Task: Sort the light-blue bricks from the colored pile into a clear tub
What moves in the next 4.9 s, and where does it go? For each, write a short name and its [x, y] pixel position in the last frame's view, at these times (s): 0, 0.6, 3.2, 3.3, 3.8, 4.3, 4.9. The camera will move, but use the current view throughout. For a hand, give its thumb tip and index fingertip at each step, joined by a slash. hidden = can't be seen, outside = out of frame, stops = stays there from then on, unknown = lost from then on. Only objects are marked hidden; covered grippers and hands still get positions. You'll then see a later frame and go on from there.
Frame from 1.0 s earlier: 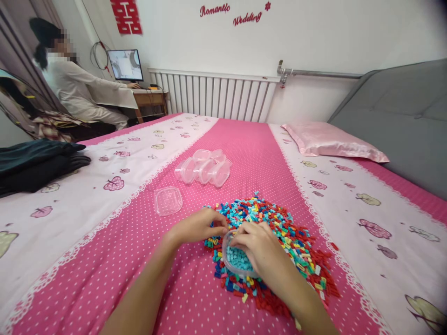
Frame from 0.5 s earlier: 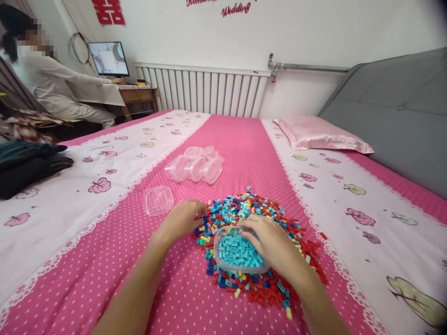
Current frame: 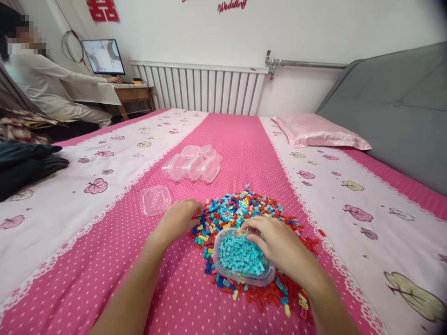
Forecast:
clear tub of light-blue bricks: [243, 256] [243, 254] [255, 250] [255, 250] [246, 251] stops
left hand: [195, 219]/[199, 217] [192, 215]/[199, 216] [196, 213]/[198, 216] [195, 215]/[199, 218] [222, 218]/[223, 219] [237, 230]/[233, 219] [233, 228]/[231, 225]

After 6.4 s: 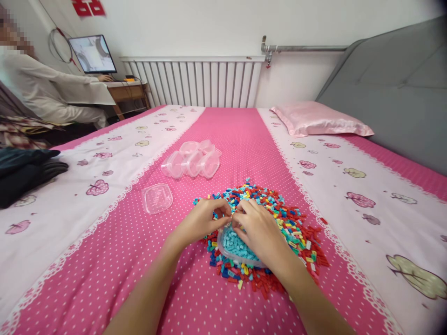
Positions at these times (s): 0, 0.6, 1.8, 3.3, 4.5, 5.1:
left hand: [231, 218]/[231, 220] [231, 219]/[231, 220] [207, 217]/[209, 218] [236, 220]/[234, 217] [233, 220]/[231, 229] [234, 221]/[230, 229]

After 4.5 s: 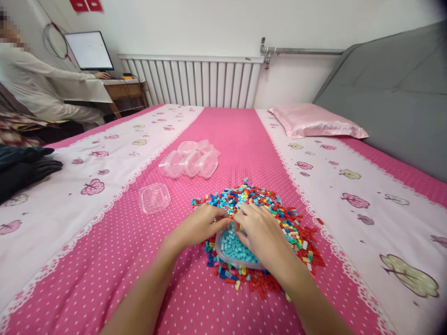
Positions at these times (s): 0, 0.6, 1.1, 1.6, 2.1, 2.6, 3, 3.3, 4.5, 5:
clear tub of light-blue bricks: [240, 246] [241, 245] [244, 244] [263, 235] [263, 233] [264, 233] [261, 233] [247, 234] [240, 238] [237, 240]
left hand: [231, 220]/[228, 230] [232, 221]/[227, 230] [209, 221]/[211, 221] [220, 246]/[219, 244] [227, 260]/[229, 255] [230, 256]/[233, 261] [220, 243]/[226, 245] [231, 215]/[235, 214] [232, 211]/[229, 211] [232, 218]/[231, 222]
right hand: [238, 228]/[235, 228] [238, 229]/[237, 233] [244, 225]/[240, 223] [263, 216]/[257, 217] [265, 214]/[258, 215] [264, 215]/[258, 215] [264, 216]/[258, 217] [250, 217]/[244, 215] [241, 220]/[241, 218] [239, 221]/[237, 222]

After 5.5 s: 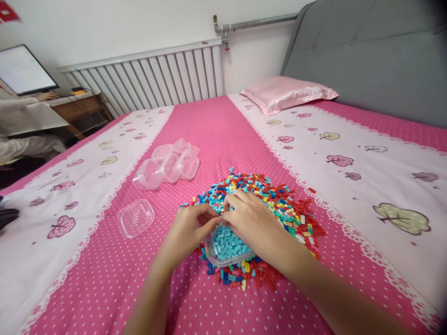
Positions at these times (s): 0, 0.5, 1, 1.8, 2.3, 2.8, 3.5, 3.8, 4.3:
clear tub of light-blue bricks: [232, 242] [232, 242] [223, 231] [214, 227] [214, 228] [215, 228] [226, 234] [234, 242] [234, 243]
left hand: [221, 218]/[221, 223] [220, 219]/[219, 224] [215, 215]/[216, 218] [208, 214]/[205, 218] [209, 214]/[204, 220] [208, 215]/[204, 220] [217, 218]/[212, 225] [224, 223]/[221, 231] [225, 224]/[220, 232]
right hand: [227, 220]/[227, 222] [225, 222]/[224, 224] [260, 195]/[259, 202] [273, 243]/[266, 246] [271, 238]/[265, 243] [268, 229]/[268, 239] [269, 219]/[268, 222] [242, 220]/[238, 220] [236, 219]/[237, 225]

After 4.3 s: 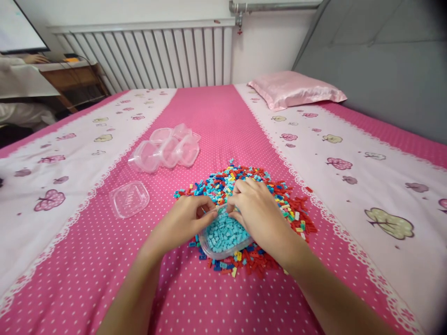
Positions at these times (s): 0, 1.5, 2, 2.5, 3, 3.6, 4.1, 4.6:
clear tub of light-blue bricks: [228, 232] [225, 228] [204, 219] stops
left hand: [220, 212]/[215, 220] [217, 209]/[210, 217] [198, 205]/[193, 210] [201, 208]/[194, 212] stops
right hand: [232, 209]/[232, 214] [233, 204]/[236, 201] [260, 235]/[256, 236] [251, 227]/[250, 232] [253, 230]/[250, 235] [253, 242]/[251, 237] [255, 235]/[250, 233] [257, 229]/[252, 236]

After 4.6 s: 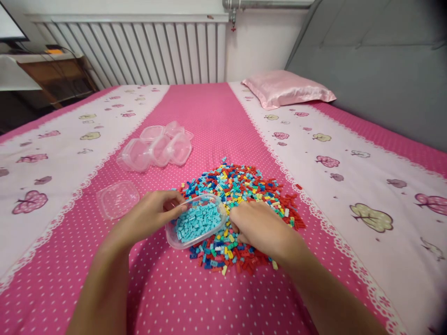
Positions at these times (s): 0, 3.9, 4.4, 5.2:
clear tub of light-blue bricks: [197, 221] hidden hidden [229, 261]

